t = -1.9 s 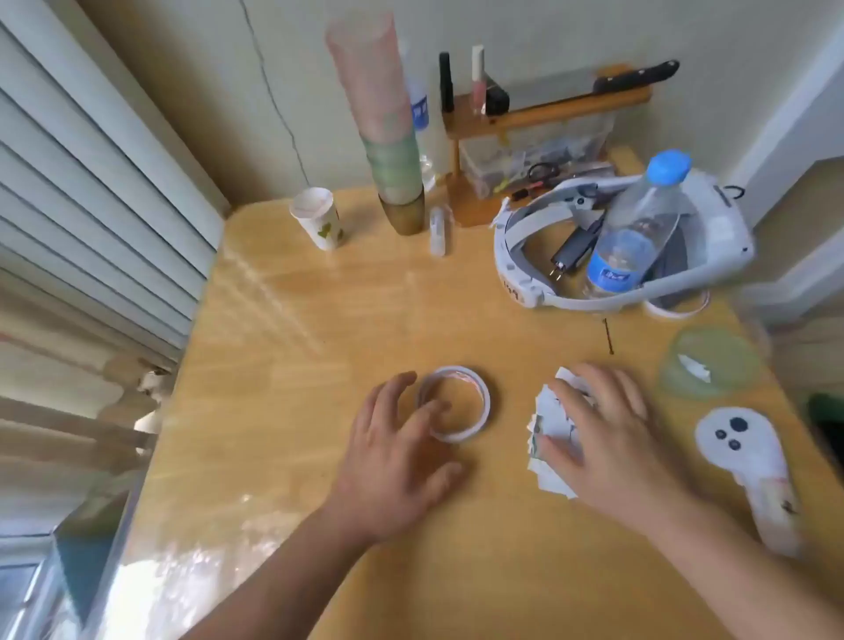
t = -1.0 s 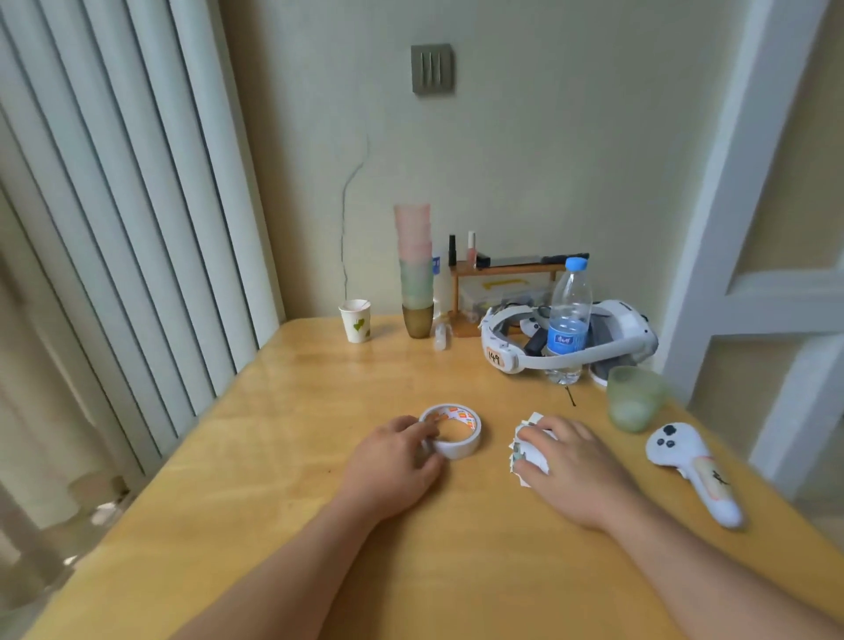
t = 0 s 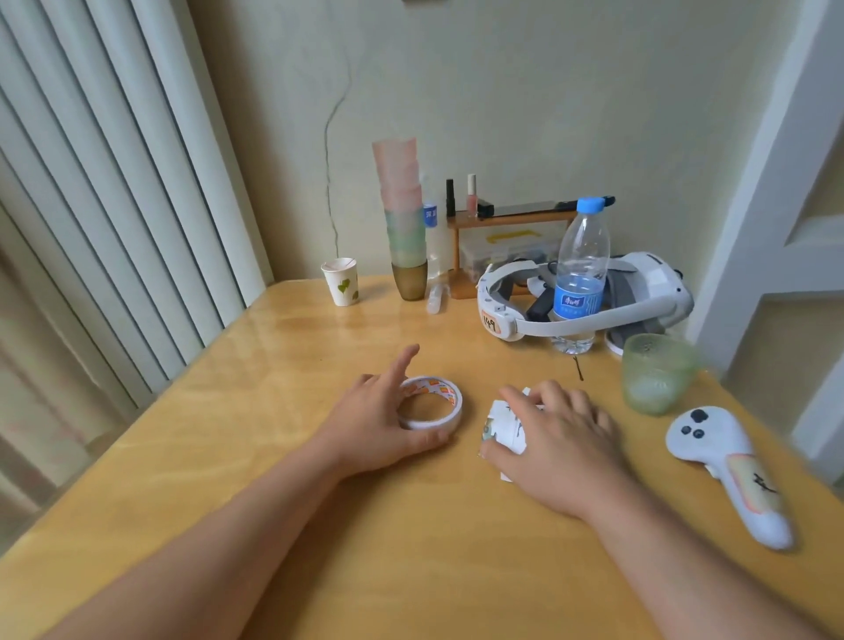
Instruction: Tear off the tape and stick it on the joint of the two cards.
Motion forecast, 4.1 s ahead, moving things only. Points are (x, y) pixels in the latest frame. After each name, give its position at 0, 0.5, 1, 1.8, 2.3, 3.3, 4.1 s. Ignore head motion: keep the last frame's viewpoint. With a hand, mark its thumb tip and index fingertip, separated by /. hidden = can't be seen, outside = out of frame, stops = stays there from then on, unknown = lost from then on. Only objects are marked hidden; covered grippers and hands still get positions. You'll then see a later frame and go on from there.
white tape roll: (430, 404) (342, 380) (355, 394) (339, 387) stops
pair of white printed cards: (504, 426) (504, 426) (504, 426) (500, 433) (466, 436) (384, 500) (384, 504)
left hand: (448, 433)/(416, 343) (364, 397)/(317, 329) (369, 419)/(374, 372) (498, 460)/(493, 410) (455, 432)/(451, 433) (350, 493)/(368, 497) (354, 471)/(359, 459)
right hand: (483, 440)/(502, 393) (479, 439)/(503, 389) (532, 404)/(534, 374) (516, 427)/(527, 402) (524, 411)/(518, 406) (396, 463)/(389, 444) (417, 463)/(403, 451)

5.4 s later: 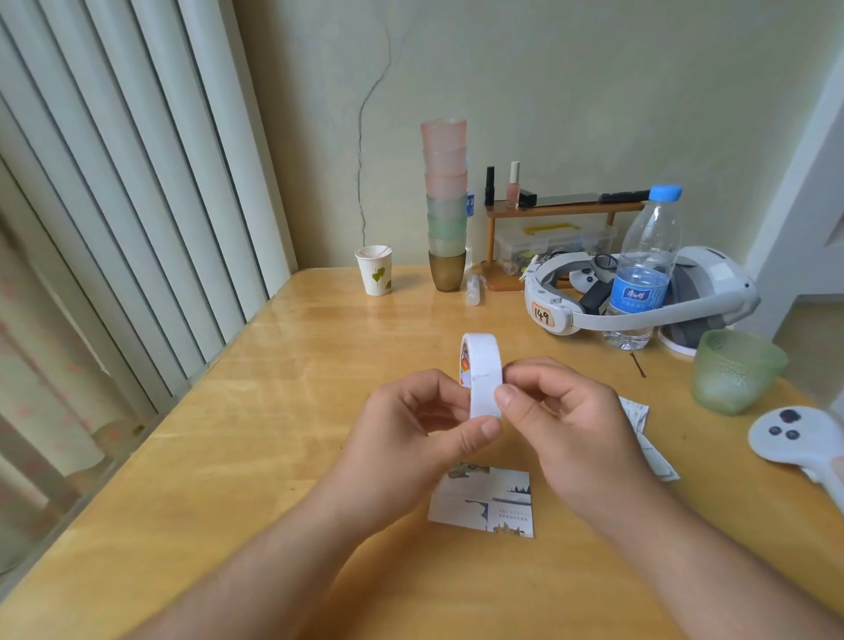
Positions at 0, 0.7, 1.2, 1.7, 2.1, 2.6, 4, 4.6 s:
white tape roll: (481, 375) (486, 404) (453, 377) (450, 381) (457, 383) (461, 387) (452, 385) (450, 420)
left hand: (493, 427)/(477, 419) (463, 426)/(470, 404) (482, 423)/(468, 410) (495, 426)/(480, 414) (501, 433)/(482, 415) (505, 436)/(487, 420) (498, 431)/(481, 377) (465, 409)/(465, 401)
right hand: (499, 393)/(489, 391) (509, 398)/(487, 402) (503, 390)/(501, 360) (499, 397)/(497, 387) (502, 397)/(505, 403) (510, 391)/(507, 395) (501, 400)/(500, 404) (497, 405)/(492, 398)

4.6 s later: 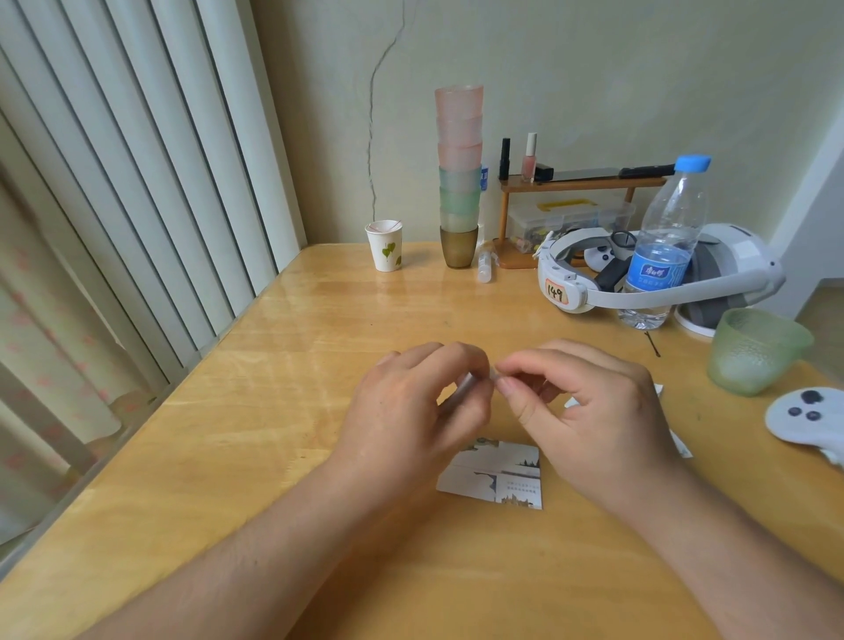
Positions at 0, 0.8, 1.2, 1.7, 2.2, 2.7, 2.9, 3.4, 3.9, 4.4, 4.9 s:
white tape roll: (462, 391) (457, 391) (456, 387) (454, 381) (461, 383) (466, 381) (423, 357) (341, 344) (334, 361) stops
small piece of white tape: hidden hidden hidden hidden (498, 391) (501, 394) (507, 395) (497, 394) (490, 396) (487, 412) (490, 421)
left hand: (476, 382)/(477, 373) (491, 388)/(491, 390) (497, 373)/(493, 388) (482, 389)/(481, 389) (482, 393)/(480, 388) (485, 380)/(478, 390) (430, 325)/(419, 340) (361, 348)/(351, 320) (503, 421)/(503, 394) (493, 429)/(489, 410) (494, 435)/(491, 424)
right hand: (510, 378)/(504, 371) (509, 373)/(506, 387) (506, 372)/(501, 386) (507, 370)/(500, 346) (504, 379)/(504, 390) (518, 377)/(506, 387) (519, 379)/(513, 392) (495, 398)/(496, 402) (490, 399)/(480, 330) (492, 407)/(484, 337) (490, 416)/(493, 344)

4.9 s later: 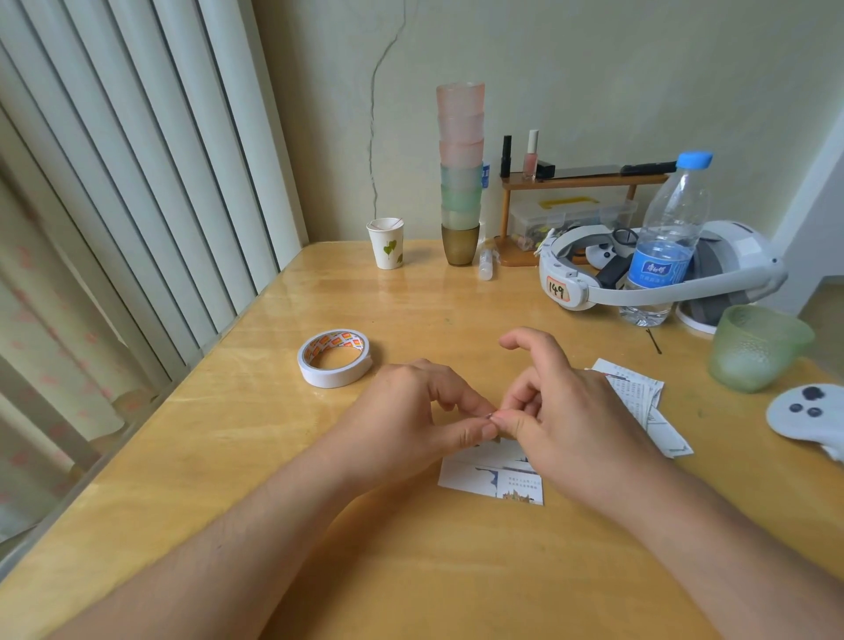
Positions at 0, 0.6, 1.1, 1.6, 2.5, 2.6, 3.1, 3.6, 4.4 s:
small piece of white tape: (492, 417) (494, 379) (507, 382) (510, 365) (531, 344) (532, 345) (532, 352) (528, 351) (525, 347)
left hand: (496, 431)/(493, 420) (466, 363)/(496, 385) (459, 347)/(515, 390) (448, 338)/(518, 370) (521, 431)/(529, 345) (522, 433)/(530, 347) (507, 410)/(538, 356) (511, 413)/(532, 347) (521, 430)/(533, 338)
right hand: (491, 412)/(494, 341) (513, 369)/(508, 330) (505, 376)/(510, 335) (532, 356)/(535, 342) (530, 364)/(530, 366) (534, 362)/(532, 371) (534, 360)/(533, 367) (525, 363)/(527, 363) (534, 358)/(534, 367)

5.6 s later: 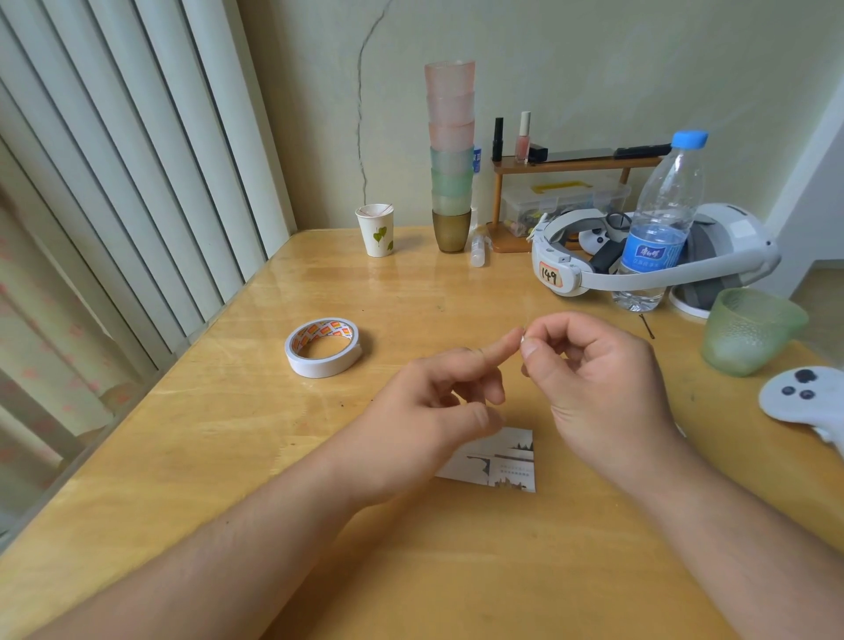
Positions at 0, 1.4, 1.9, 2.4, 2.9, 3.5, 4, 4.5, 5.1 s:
small piece of white tape: (524, 339) (507, 362) (501, 355) (512, 348) (514, 346) (514, 341) (515, 346) (514, 341) (512, 336)
left hand: (494, 414)/(525, 338) (497, 388)/(527, 365) (482, 368)/(502, 365) (500, 402)/(533, 352) (495, 401)/(528, 349) (492, 412)/(527, 346) (486, 409)/(527, 350) (492, 415)/(530, 345) (490, 411)/(528, 343)
right hand: (521, 344)/(522, 354) (503, 371)/(495, 359) (518, 351)/(516, 345) (528, 345)/(525, 351) (531, 347)/(528, 353) (529, 346)/(527, 355) (534, 344)/(534, 351) (527, 348)/(525, 355) (528, 344)/(525, 348)

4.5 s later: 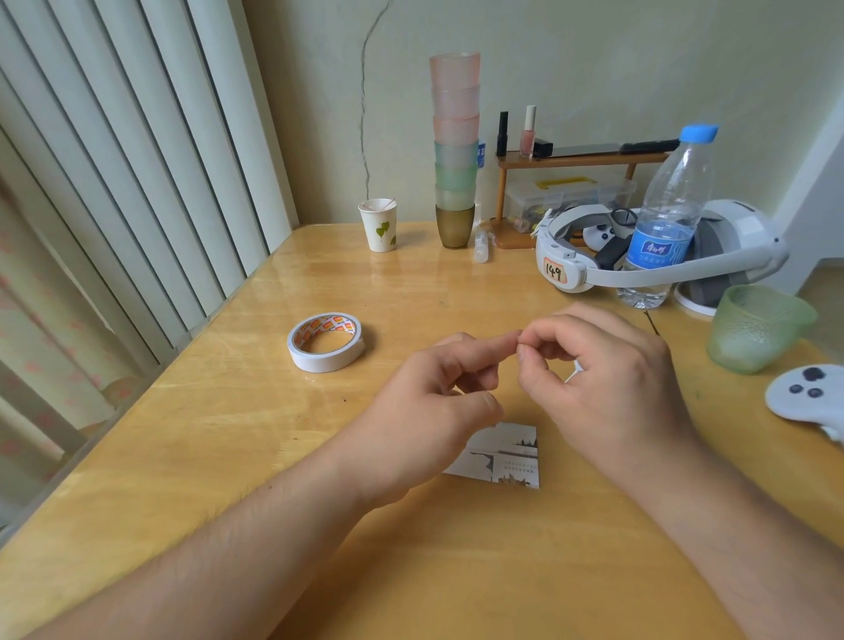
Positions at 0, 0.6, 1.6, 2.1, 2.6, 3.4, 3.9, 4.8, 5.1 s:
left hand: (497, 411)/(536, 341) (495, 407)/(534, 339) (491, 410)/(531, 332) (483, 415)/(525, 338) (486, 415)/(533, 340) (484, 410)/(533, 344) (476, 409)/(528, 336) stops

